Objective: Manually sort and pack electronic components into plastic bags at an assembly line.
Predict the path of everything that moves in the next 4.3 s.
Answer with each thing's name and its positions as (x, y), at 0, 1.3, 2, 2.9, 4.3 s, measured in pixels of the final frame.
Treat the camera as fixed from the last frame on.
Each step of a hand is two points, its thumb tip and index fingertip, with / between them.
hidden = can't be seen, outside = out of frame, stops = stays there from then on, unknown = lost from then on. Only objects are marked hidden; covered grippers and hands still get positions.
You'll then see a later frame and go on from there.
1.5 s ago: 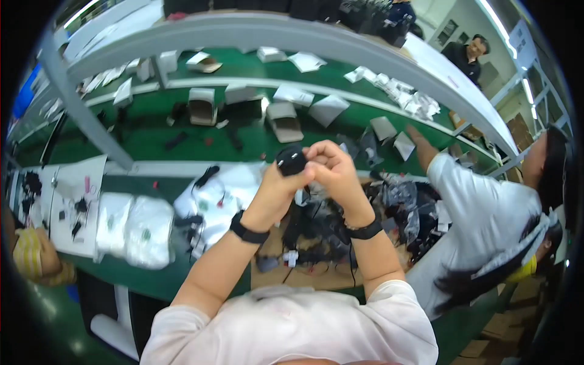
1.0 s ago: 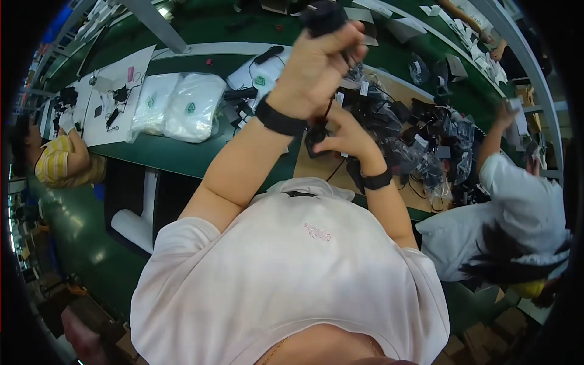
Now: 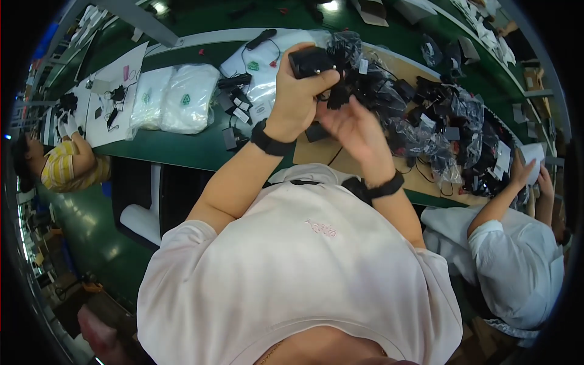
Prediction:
black power adapter with cable: (312, 62) (354, 94) (383, 109) (392, 116) (385, 114)
left hand: (335, 76)/(312, 46) (282, 67)/(257, 20) (232, 26)/(226, 22) (270, 73)/(266, 73) (265, 77)/(259, 83)
right hand: (346, 96)/(329, 97) (354, 103)/(352, 96) (380, 110)/(378, 102) (384, 117)/(384, 109) (379, 114)/(381, 107)

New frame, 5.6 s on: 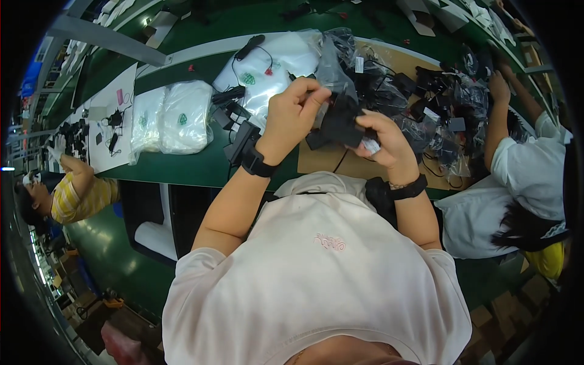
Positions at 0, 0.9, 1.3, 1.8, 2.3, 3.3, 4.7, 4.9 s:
black power adapter with cable: (341, 123) (353, 85) (347, 87) (419, 13) (435, 31) stops
clear plastic bag: (328, 80) (352, 76) (346, 84) (418, 11) (434, 28) stops
black power adapter with cable: hidden hidden (385, 17) (385, 17) (393, 18) (317, 74) (314, 100) (318, 97)
left hand: (327, 92)/(321, 91) (352, 115)/(344, 112) (327, 64)/(322, 69) (285, 30)/(282, 31) (266, 49)/(265, 52) (312, 63)/(335, 62) (315, 97)/(324, 78) (328, 105)/(324, 78)
right hand: (360, 116)/(348, 119) (359, 88)/(349, 80) (346, 97)/(357, 73) (421, 16)/(423, 18) (390, 29)/(401, 26) (390, 75)/(378, 69) (344, 98)/(337, 87) (350, 103)/(340, 92)

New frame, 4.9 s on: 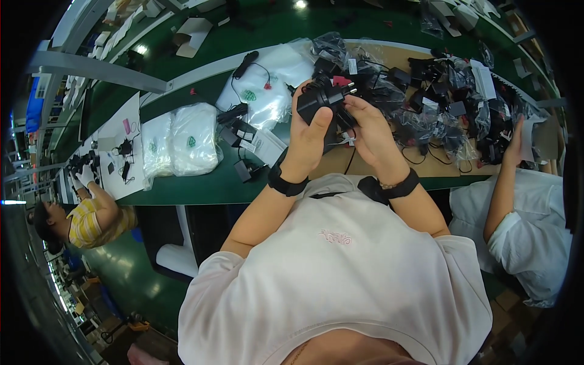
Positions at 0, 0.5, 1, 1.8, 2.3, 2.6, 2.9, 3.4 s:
black power adapter with cable: (316, 103) (332, 101) (372, 94) (374, 91) (357, 101) (341, 91) (345, 90) (330, 72)
clear plastic bag: hidden hidden (268, 96) (268, 92) (269, 103) (266, 101) (275, 97) (308, 130)
left hand: (325, 109)/(319, 84) (337, 107)/(324, 88) (272, 111)/(272, 104) (263, 98)/(251, 100) (251, 95)/(241, 103) (238, 100)/(239, 98) (259, 90)/(257, 91) (312, 109)/(303, 112)
right hand: (347, 104)/(337, 95) (332, 125)/(336, 103) (374, 98)/(373, 90) (377, 98)/(375, 91) (363, 100)/(357, 93) (349, 96)/(341, 90) (354, 92)/(342, 90) (341, 72)/(327, 73)

